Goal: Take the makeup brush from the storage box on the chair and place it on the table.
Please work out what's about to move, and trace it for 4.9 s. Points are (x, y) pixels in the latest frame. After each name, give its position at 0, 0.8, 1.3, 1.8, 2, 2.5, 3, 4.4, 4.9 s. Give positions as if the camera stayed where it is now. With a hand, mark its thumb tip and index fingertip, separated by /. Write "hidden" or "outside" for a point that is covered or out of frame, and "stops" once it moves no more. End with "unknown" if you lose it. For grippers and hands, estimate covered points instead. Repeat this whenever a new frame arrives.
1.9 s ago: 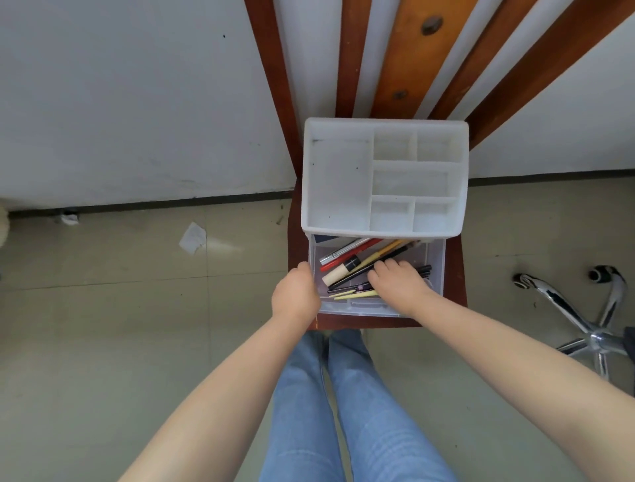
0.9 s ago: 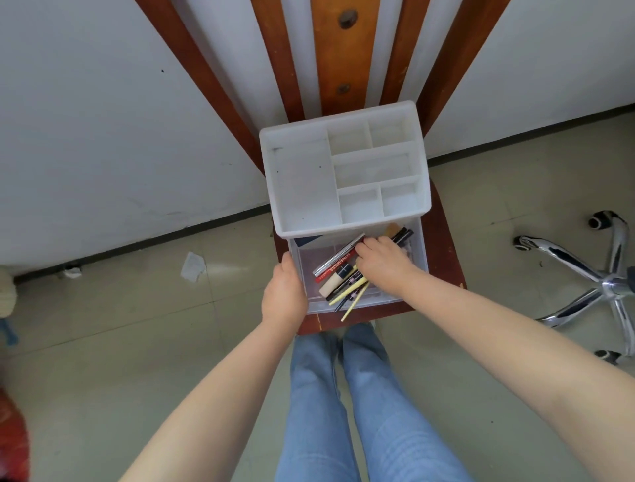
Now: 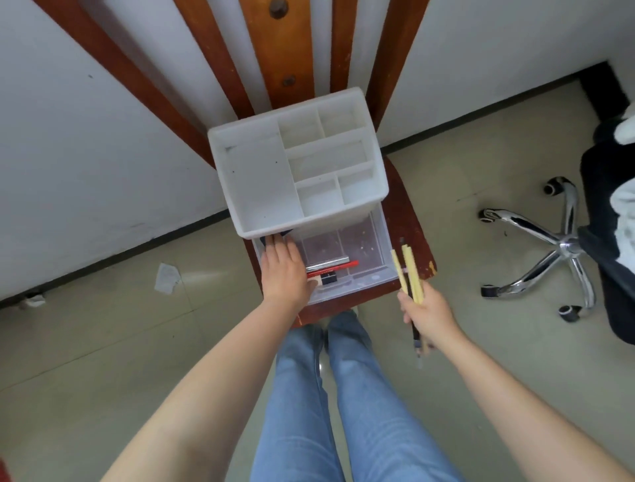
bunch of yellow and black makeup brushes: (414, 296) (393, 272) (397, 236) (390, 231) (390, 234) (463, 257) (462, 284) (398, 254) (397, 218)
clear plastic drawer: (329, 258) (325, 246) (319, 254) (314, 253) (316, 254) (386, 259) (391, 260) (326, 263) (328, 244)
bunch of red, silver and beige makeup sticks: (327, 267) (336, 255) (339, 253) (339, 262) (340, 273) (337, 310) (325, 282) (278, 304) (284, 278)
left hand: (313, 277)/(284, 233) (315, 274)/(309, 252) (320, 274)/(320, 259) (307, 291)/(313, 277) (316, 280)/(313, 286) (312, 304)/(318, 300) (305, 277)/(307, 270) (286, 317)/(275, 319) (283, 294)/(268, 297)
right hand: (397, 292)/(397, 292) (381, 267)/(381, 261) (382, 238)/(389, 235) (376, 233)/(390, 235) (377, 234)/(390, 236) (454, 260)/(459, 259) (450, 284)/(456, 283) (399, 267)/(402, 261) (396, 232)/(400, 228)

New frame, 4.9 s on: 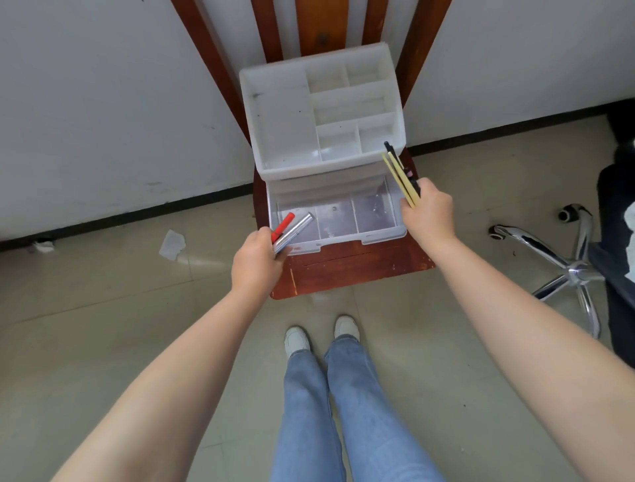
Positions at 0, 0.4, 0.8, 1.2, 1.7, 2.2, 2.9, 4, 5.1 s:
bunch of yellow and black makeup brushes: (407, 185) (387, 198) (374, 200) (381, 382) (349, 373) (361, 361) outside outside (387, 415)
clear plastic drawer: (335, 211) (339, 191) (330, 189) stops
bunch of red, silver and beige makeup sticks: (288, 232) (281, 188) (301, 216) (322, 352) (316, 316) (327, 312) outside outside (349, 362)
navy cosmetic tube with pale tip: hidden hidden hidden (305, 291) (305, 291) (327, 306) outside outside (328, 402)
navy cosmetic cap: (427, 327) (427, 327) (427, 327) (427, 327) (427, 327) (427, 327) (427, 327) outside (360, 398)
left hand: (285, 243)/(269, 244) (286, 205)/(270, 208) (293, 237)/(287, 231) (309, 355)/(304, 348) (301, 316)/(304, 308) (322, 308)/(324, 302) outside outside (337, 400)/(332, 389)
right hand: (404, 198)/(408, 196) (385, 210)/(385, 207) (373, 218)/(373, 219) (373, 390)/(379, 390) (349, 378)/(352, 380) (359, 364)/(364, 364) outside outside (365, 405)/(369, 403)

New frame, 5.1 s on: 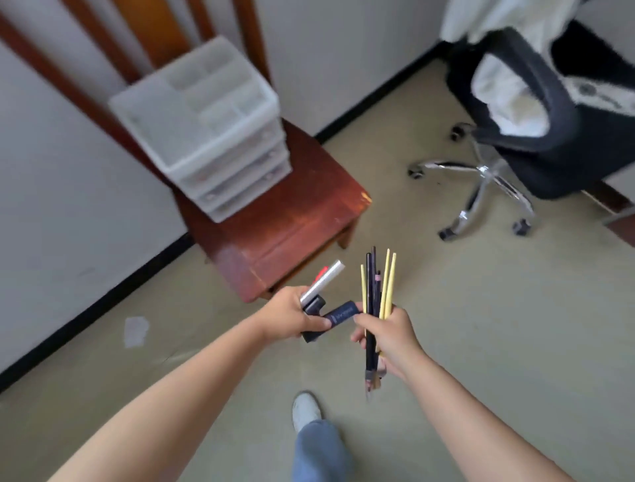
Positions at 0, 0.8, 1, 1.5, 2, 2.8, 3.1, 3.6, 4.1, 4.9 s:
bunch of yellow and black makeup brushes: (375, 313) (255, 146) (288, 116) outside hidden hidden hidden hidden hidden hidden
bunch of red, silver and beige makeup sticks: (317, 285) (167, 199) (199, 118) outside hidden hidden hidden hidden hidden hidden
navy cosmetic tube with pale tip: (317, 329) (216, 232) (231, 164) outside hidden hidden hidden hidden hidden hidden
navy cosmetic cap: (344, 312) (201, 198) (220, 133) hidden hidden hidden hidden hidden hidden hidden
left hand: (327, 327)/(314, 314) (218, 229)/(214, 210) (254, 177)/(247, 152) outside unknown
right hand: (354, 319)/(355, 312) (247, 161)/(255, 159) (272, 144)/(289, 140) outside unknown

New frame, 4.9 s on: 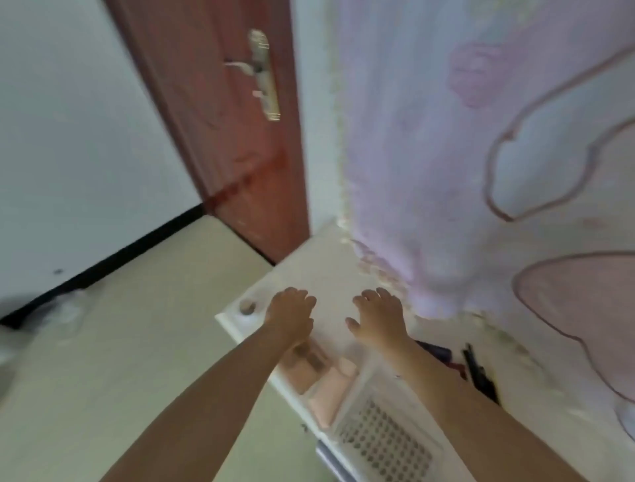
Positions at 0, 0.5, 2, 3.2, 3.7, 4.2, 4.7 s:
left hand: (312, 312)/(313, 294) outside unknown
right hand: (346, 313)/(353, 296) outside unknown

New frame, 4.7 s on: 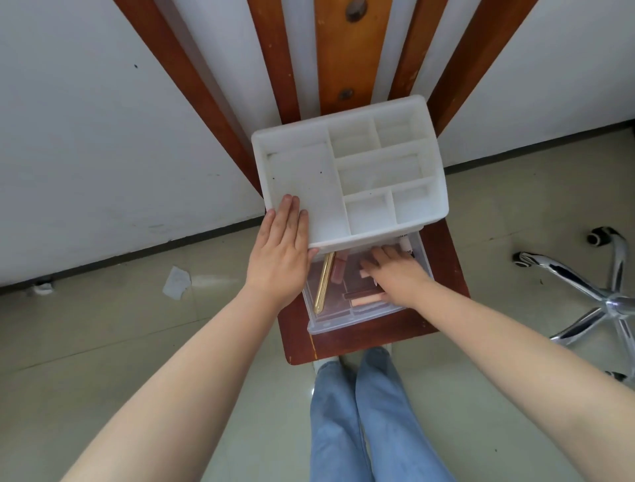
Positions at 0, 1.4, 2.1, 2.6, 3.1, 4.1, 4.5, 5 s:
clear plastic drawer: (367, 283) (367, 283) (367, 283) (367, 283) (367, 283) (356, 275) (360, 260) (356, 251)
bunch of gold and pink cosmetic tubes: (328, 277) (322, 268) (370, 294) (368, 288) (329, 303) (313, 347) (310, 321) (301, 302)
bunch of pink lip glosses: (375, 287) (405, 298) (444, 267) (455, 277) (385, 270) (408, 322) (399, 268) (383, 265)
left hand: (315, 241)/(294, 210) (336, 302)/(326, 282) (382, 291)/(379, 281) (395, 285)/(390, 273) (344, 306)/(350, 302) (317, 347)/(319, 330) (319, 319)/(321, 308) (314, 298)/(313, 285)
right hand: (382, 289)/(361, 259) (428, 305)/(419, 294) (438, 277)/(446, 277) (441, 279)/(444, 269) (391, 278)/(395, 262) (442, 356)/(429, 337) (427, 292)/(412, 275) (397, 265)/(385, 249)

